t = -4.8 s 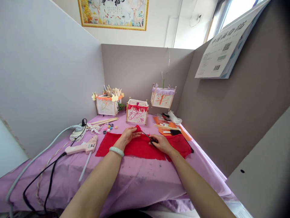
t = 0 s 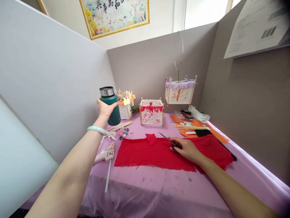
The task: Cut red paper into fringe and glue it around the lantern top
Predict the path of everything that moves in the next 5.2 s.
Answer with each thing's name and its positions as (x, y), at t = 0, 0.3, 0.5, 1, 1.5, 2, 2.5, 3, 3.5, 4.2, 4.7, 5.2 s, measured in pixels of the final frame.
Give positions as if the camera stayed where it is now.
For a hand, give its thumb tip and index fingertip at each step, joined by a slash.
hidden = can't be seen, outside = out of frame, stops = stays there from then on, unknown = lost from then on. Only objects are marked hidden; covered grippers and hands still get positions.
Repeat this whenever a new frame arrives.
black-handled scissors: (172, 142) (172, 144) (172, 145) (172, 144) (172, 140) (171, 139) (166, 136) (167, 138) (170, 137) (171, 145) stops
small piece of red paper: (151, 139) (151, 139) (151, 139) (151, 139) (151, 139) (152, 137) (157, 134) (160, 136) (154, 134) (155, 136) stops
teal insulated bottle with steel rim: (111, 107) (109, 111) (108, 112) (106, 115) stops
left hand: (116, 104)/(103, 98) (114, 108)/(101, 104) (114, 110)/(101, 105) (112, 112)/(99, 112) (147, 136)/(143, 139) (149, 133)/(147, 135) (156, 131)/(152, 127) (159, 134)/(157, 131) (155, 134)/(155, 127) (154, 136)/(155, 127) (156, 138)/(156, 129) (156, 138)/(157, 129)
right hand: (172, 147)/(169, 141) (172, 149)/(169, 144) (172, 149)/(169, 144) (172, 149)/(169, 144) (170, 146)/(169, 140) (170, 146)/(169, 139) (161, 133)/(162, 129) (161, 137)/(164, 133) (166, 143)/(166, 136) (168, 151)/(168, 145) stops

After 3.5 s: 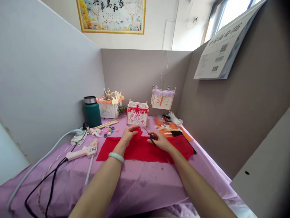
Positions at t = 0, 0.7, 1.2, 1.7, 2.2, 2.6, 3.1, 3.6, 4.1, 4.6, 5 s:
black-handled scissors: (151, 136) (151, 143) (150, 143) stops
right hand: (148, 141)/(148, 136) (149, 148)/(149, 144) (148, 147)/(148, 143) (148, 147)/(148, 144) (148, 147)/(148, 143) (148, 148)/(148, 143) (148, 148)/(148, 144) (148, 148)/(149, 143) stops

